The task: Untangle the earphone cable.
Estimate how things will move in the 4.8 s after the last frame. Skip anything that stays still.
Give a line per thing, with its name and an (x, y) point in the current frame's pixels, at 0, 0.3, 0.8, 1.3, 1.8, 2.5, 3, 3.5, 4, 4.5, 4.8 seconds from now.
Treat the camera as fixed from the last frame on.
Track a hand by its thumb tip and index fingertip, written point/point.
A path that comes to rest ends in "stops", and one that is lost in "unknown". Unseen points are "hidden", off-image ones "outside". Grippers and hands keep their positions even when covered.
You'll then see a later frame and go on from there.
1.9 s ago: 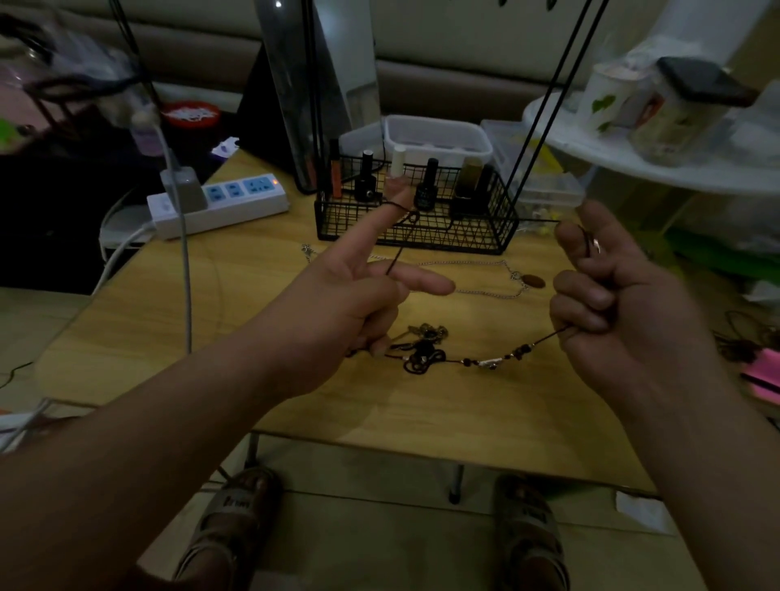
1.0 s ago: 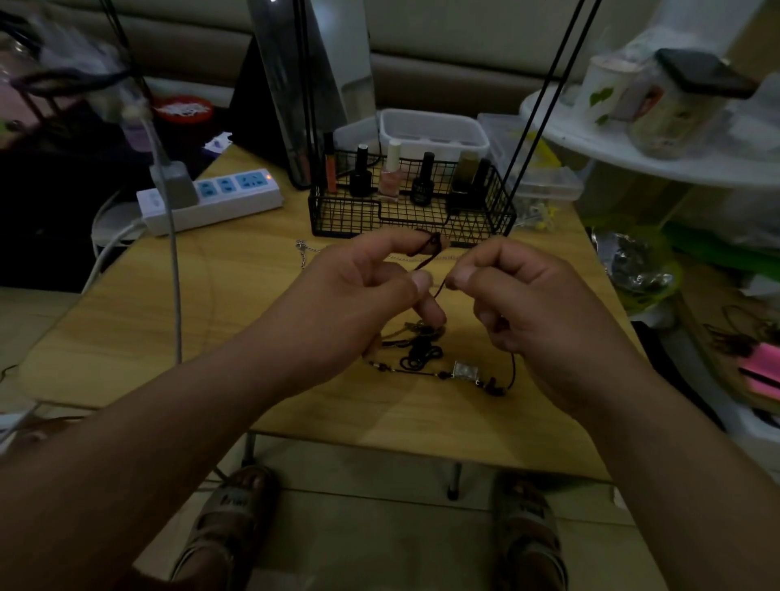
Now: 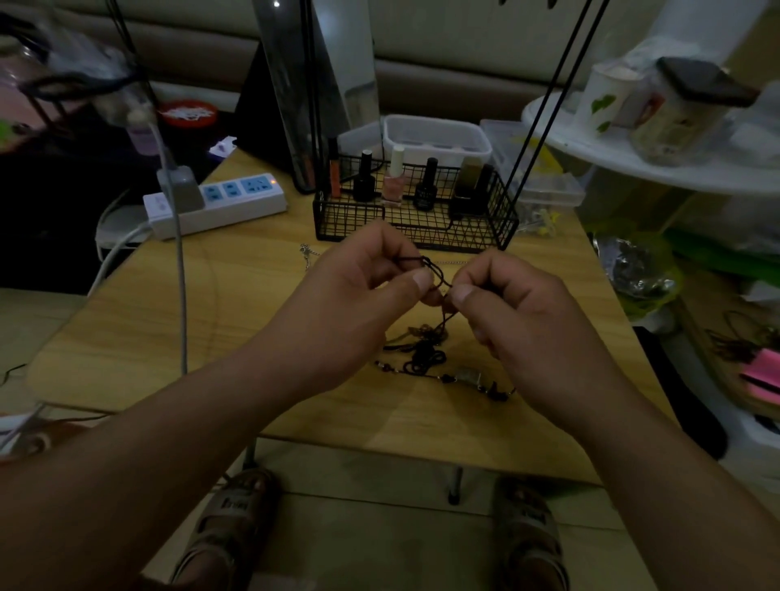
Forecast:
black cord necklace with beads and silver pendant: (468, 378) (467, 377) (476, 381) (471, 385) (469, 385) (466, 385) (460, 388) (454, 387) (458, 379) (484, 364) (559, 366)
left hand: (422, 274)/(417, 274) (421, 279)/(423, 281) (424, 296)/(427, 292) (418, 281)/(418, 270) (424, 288)/(424, 243) (425, 306)/(433, 259) (424, 303)/(434, 296) (419, 297)/(421, 297) (409, 281)/(414, 286) (390, 265)/(398, 265) (383, 285)/(409, 252)
right hand: (455, 289)/(456, 309) (447, 298)/(451, 315) (434, 304)/(441, 310) (436, 302)/(436, 313) (447, 287)/(452, 276) (438, 300)/(441, 308) (445, 296)/(447, 302) (446, 283)/(444, 295) (500, 270)/(495, 275) (578, 238)/(562, 226) (565, 276)/(555, 234)

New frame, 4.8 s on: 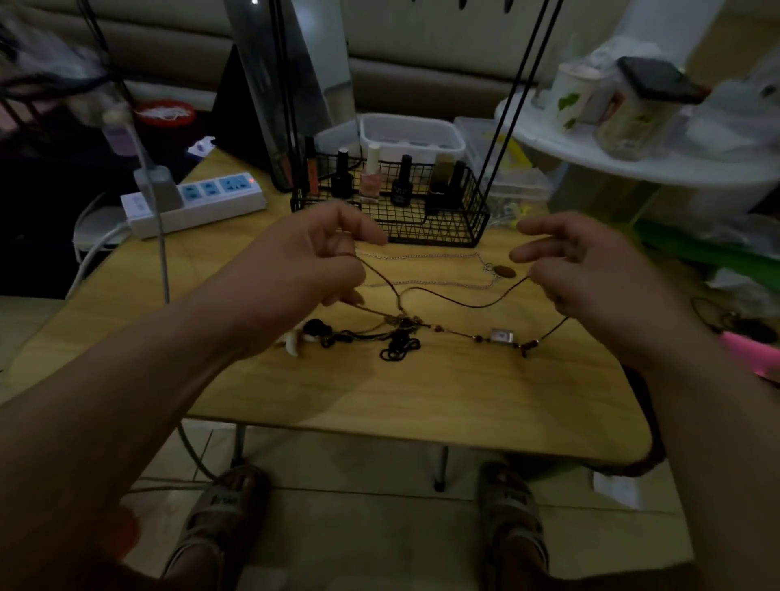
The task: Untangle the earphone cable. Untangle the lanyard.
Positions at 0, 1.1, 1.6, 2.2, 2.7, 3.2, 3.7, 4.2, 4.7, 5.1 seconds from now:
black cord necklace with beads and silver pendant: (501, 336) (600, 477) (404, 26) (394, 297) (389, 314) (375, 323) stops
chain necklace with white starfish pendant: (353, 331) (353, 331) (353, 331) (353, 331) (353, 331) (353, 331) (332, 347) (331, 357) (361, 320) (363, 320)
black cord necklace with dark pendant: (390, 344) (390, 344) (390, 344) (390, 344) (390, 344) (390, 344) (417, 343) (334, 338) (399, 339) (442, 335)
left hand: (357, 276)/(380, 245) (456, 105)/(429, 139) outside (251, 253)/(255, 243) (262, 269)/(249, 265) (339, 274)/(342, 272) (340, 319)/(350, 316) (342, 357)/(344, 322) (333, 304)/(349, 316) (317, 287)/(330, 299)
right hand: (527, 264)/(518, 225) (487, 107)/(474, 54) (436, 281)/(428, 299) (497, 289)/(496, 309) (496, 290)/(509, 295) (398, 320)/(398, 306) (453, 328)/(442, 320) (349, 331)/(350, 329) (402, 270)/(393, 274) (451, 241)/(457, 247)

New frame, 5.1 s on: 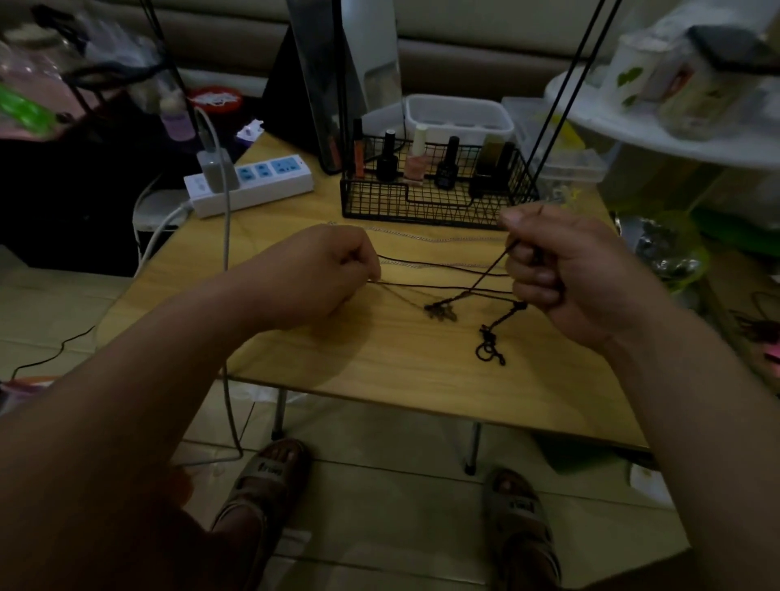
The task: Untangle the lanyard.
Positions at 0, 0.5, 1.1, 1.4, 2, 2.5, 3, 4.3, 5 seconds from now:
chain necklace with white starfish pendant: (408, 300) (382, 326) (382, 350) (382, 342) (383, 251) (381, 308) (400, 265) (414, 289) (427, 266)
black cord necklace with dark pendant: (494, 314) (537, 305) (464, 328) (463, 335) (464, 327) stops
left hand: (367, 265)/(380, 277) (420, 296)/(408, 308) (444, 299)/(451, 297) (404, 335)/(371, 321) (385, 221)/(392, 225) (411, 268)/(428, 265) (399, 242)/(386, 263) (430, 278)/(436, 275) (422, 282)/(420, 282)
right hand: (504, 221)/(511, 227) (553, 179)/(541, 174) (480, 217)/(466, 213) (440, 286)/(439, 290) (414, 270)/(402, 267) (469, 260)/(431, 239) (462, 268)/(444, 243) (458, 250)/(449, 246) (488, 224)/(474, 217)

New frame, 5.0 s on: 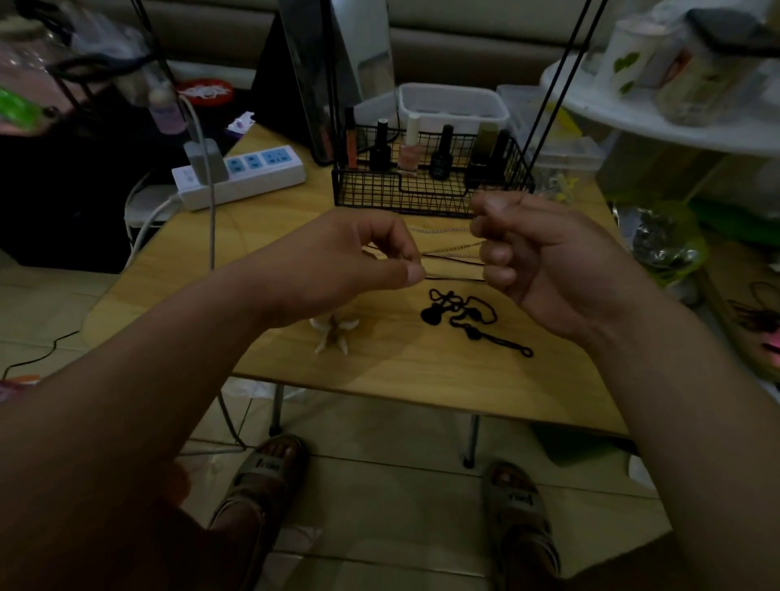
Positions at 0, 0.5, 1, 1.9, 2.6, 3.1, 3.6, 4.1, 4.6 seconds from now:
chain necklace with white starfish pendant: (420, 256) (415, 237) (413, 241) (407, 247) (428, 265) (422, 264) (419, 261) (414, 263) (424, 258)
left hand: (416, 273)/(414, 272) (391, 224)/(402, 240) (400, 237)/(404, 240) (394, 234)/(411, 221) (421, 268)/(422, 258) (417, 253)/(415, 266) (415, 255)/(413, 253) (405, 258)/(407, 264) (409, 252)/(413, 263)
right hand: (483, 212)/(469, 206) (447, 262)/(440, 267) (435, 255)/(441, 266) (431, 251)/(415, 253) (433, 262)/(434, 268) (428, 260)/(426, 260) (421, 262)/(423, 268) (423, 269)/(419, 268) (437, 258)/(430, 262)

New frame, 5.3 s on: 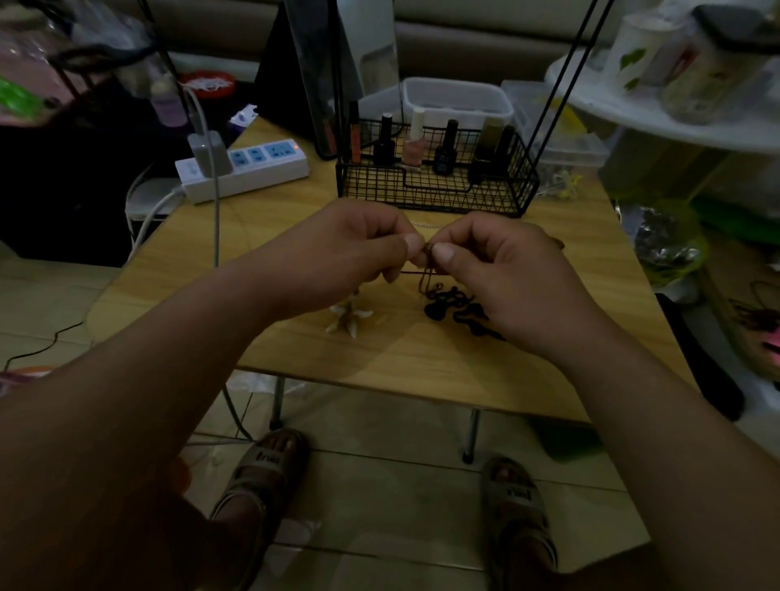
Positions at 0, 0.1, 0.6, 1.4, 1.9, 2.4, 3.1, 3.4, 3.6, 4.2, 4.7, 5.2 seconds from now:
chain necklace with white starfish pendant: (427, 258) (428, 257) (427, 261) (420, 251) (411, 258) (414, 259) (415, 262) (417, 262) (419, 263) (419, 259) (414, 269) (424, 265)
left hand: (415, 240)/(421, 263) (417, 241)/(420, 262) (423, 256)/(415, 254) (412, 246)/(410, 253) (409, 240)/(408, 250) (410, 246)/(409, 253) (413, 241)/(414, 253) (413, 249)/(412, 254) (416, 251)/(413, 259) (408, 243)/(413, 258) (413, 266)/(403, 275) (414, 248)/(415, 263)
right hand: (437, 245)/(428, 252) (436, 247)/(429, 253) (433, 245)/(434, 251) (434, 238)/(421, 252) (420, 250)/(426, 248) (423, 252)/(426, 257) (434, 246)/(427, 248) (431, 244)/(424, 250) (433, 248)/(425, 257) (435, 240)/(425, 249) (421, 263)/(418, 268) (436, 244)/(431, 250)

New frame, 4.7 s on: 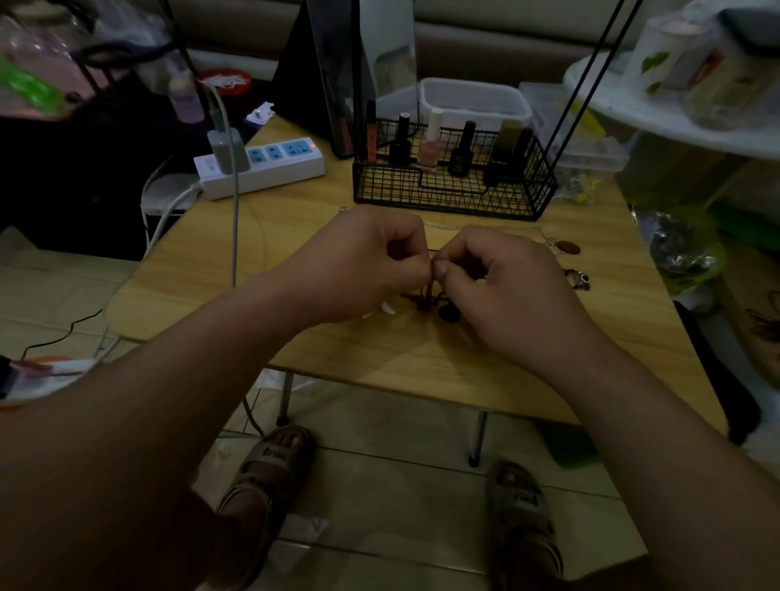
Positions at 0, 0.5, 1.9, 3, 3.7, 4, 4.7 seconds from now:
chain necklace with white starfish pendant: (430, 271) (441, 267) (422, 231) (499, 196) (477, 285) (473, 334) (473, 346)
left hand: (429, 267)/(419, 276) (431, 250)/(432, 264) (366, 196)/(360, 202) (395, 256)/(421, 252) (370, 278)/(373, 289) (360, 310)/(368, 310) (370, 304)/(369, 297)
right hand: (438, 264)/(434, 269) (453, 246)/(449, 251) (507, 250)/(507, 247) (613, 190)/(618, 109) (600, 263)/(576, 260) (591, 334)/(583, 337) (584, 360)/(593, 354)

